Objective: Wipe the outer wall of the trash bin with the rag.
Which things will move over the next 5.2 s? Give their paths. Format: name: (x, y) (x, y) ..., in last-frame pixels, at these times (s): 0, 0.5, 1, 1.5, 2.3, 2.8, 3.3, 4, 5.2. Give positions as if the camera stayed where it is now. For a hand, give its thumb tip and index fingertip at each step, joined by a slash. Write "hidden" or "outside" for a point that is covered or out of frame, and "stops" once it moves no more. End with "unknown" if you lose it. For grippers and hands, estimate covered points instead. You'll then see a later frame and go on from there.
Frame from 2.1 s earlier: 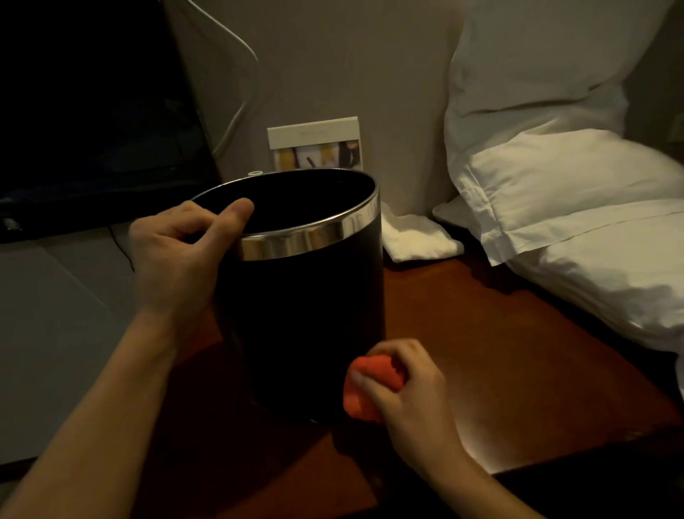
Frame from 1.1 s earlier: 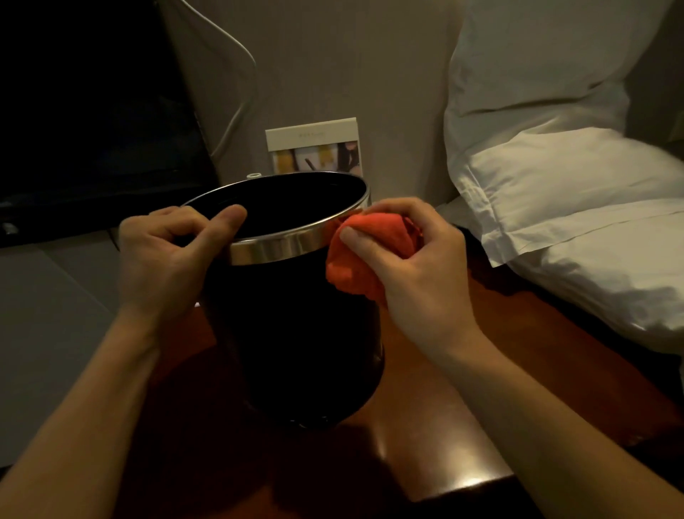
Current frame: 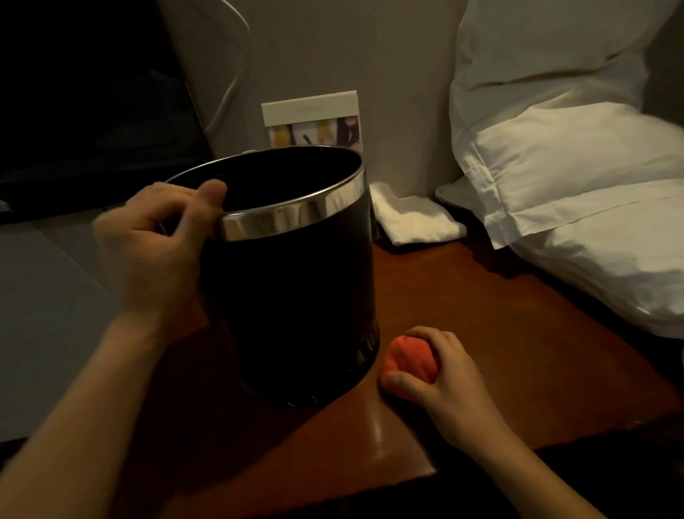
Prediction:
black trash bin with silver rim: (285, 274) (281, 278) (280, 274) (278, 277) (272, 275) (274, 272) (270, 277) (274, 280) (277, 281)
red rag: (409, 364) (393, 358) (358, 381) (344, 386) (375, 304) (345, 283) (387, 345) (381, 335) (372, 361)
left hand: (207, 174)/(217, 208) (258, 205)/(235, 218) (305, 207)/(277, 204) (306, 209)/(281, 205) (213, 172)/(221, 202) (232, 186)/(231, 210) (166, 157)/(188, 210) (204, 170)/(219, 221) (214, 165)/(222, 219)
right hand: (384, 373)/(403, 331) (375, 356)/(388, 325) (340, 382)/(353, 357) (327, 389)/(337, 364) (358, 310)/(366, 285) (326, 277)/(336, 251) (376, 335)/(381, 320) (369, 319)/(375, 303) (364, 349)/(361, 339)

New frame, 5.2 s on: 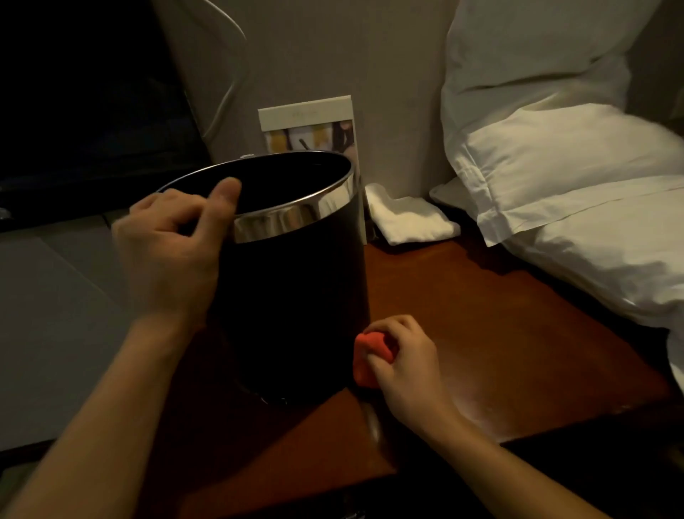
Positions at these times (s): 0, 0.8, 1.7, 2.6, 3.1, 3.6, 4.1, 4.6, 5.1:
black trash bin with silver rim: (281, 278) (282, 277) (282, 288) (284, 289) (284, 288) (284, 286) (302, 284) stops
red rag: (372, 356) (385, 350) (397, 377) (374, 391) (356, 400) (352, 403) (410, 375) (399, 381) (420, 364)
left hand: (221, 170)/(229, 221) (201, 166)/(206, 221) (281, 243)/(259, 236) (302, 232)/(264, 243) (303, 228)/(260, 249) (317, 220)/(274, 246) (307, 228)/(286, 219) (373, 207)/(329, 219) (361, 222)/(311, 230)
right hand: (364, 345)/(361, 335) (377, 335)/(382, 325) (381, 376)/(395, 346) (349, 394)/(375, 363) (340, 395)/(368, 372) (330, 404)/(356, 378) (384, 371)/(413, 355) (376, 378)/(406, 360) (395, 360)/(426, 342)

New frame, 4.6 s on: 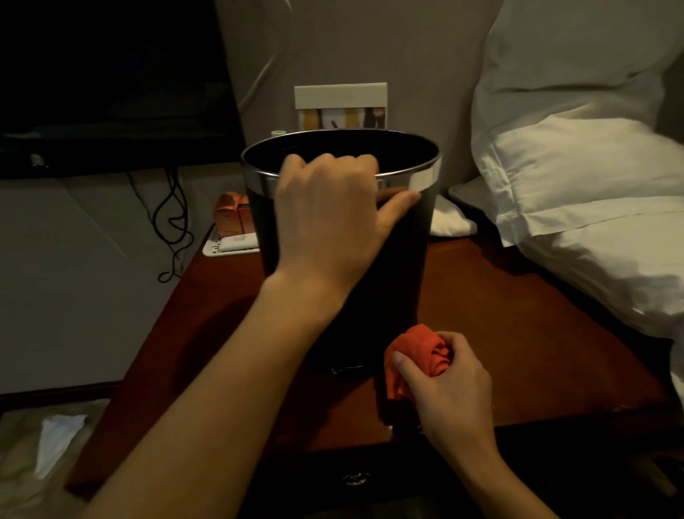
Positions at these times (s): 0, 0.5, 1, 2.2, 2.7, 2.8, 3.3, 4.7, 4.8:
black trash bin with silver rim: (344, 250) (349, 252) (345, 251) (344, 252) (348, 247) (345, 246) (344, 247) (286, 250) (270, 245)
red rag: (415, 357) (435, 344) (383, 375) (392, 370) (363, 369) (415, 352) (319, 371) (440, 347) (446, 345)
left hand: (421, 184)/(376, 192) (410, 196)/(359, 200) (421, 190)/(367, 198) (415, 189)/(365, 196) (429, 173)/(390, 184) (403, 177)/(371, 190) (412, 173)/(373, 189) (308, 214)/(300, 172) (338, 222)/(330, 183)
right hand: (393, 352)/(422, 339) (411, 338)/(443, 325) (364, 375)/(385, 354) (376, 376)/(393, 352) (352, 376)/(370, 345) (396, 352)/(418, 331) (303, 388)/(320, 348) (422, 337)/(436, 327) (427, 337)/(443, 326)

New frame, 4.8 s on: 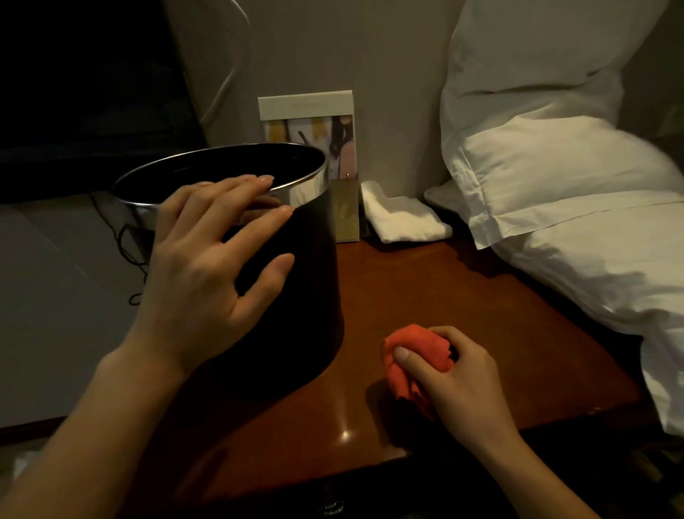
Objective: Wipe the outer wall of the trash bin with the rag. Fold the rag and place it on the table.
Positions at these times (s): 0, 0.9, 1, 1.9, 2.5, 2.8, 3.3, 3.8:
red rag: (415, 361) (454, 352) (457, 348) (454, 366) (434, 369) (424, 359) (439, 339) (527, 269)
left hand: (283, 247)/(276, 204) (432, 362)/(439, 319) (432, 348)/(440, 320) (429, 321)/(412, 308) (413, 309)/(409, 303) (416, 347)/(411, 334) (430, 324)/(432, 309) (515, 260)/(518, 246)
right hand: (396, 353)/(412, 340) (455, 308)/(436, 331) (473, 301)/(436, 333) (477, 309)/(483, 349) (441, 331)/(451, 322) (408, 393)/(433, 351) (445, 360)/(441, 351) (535, 293)/(535, 284)

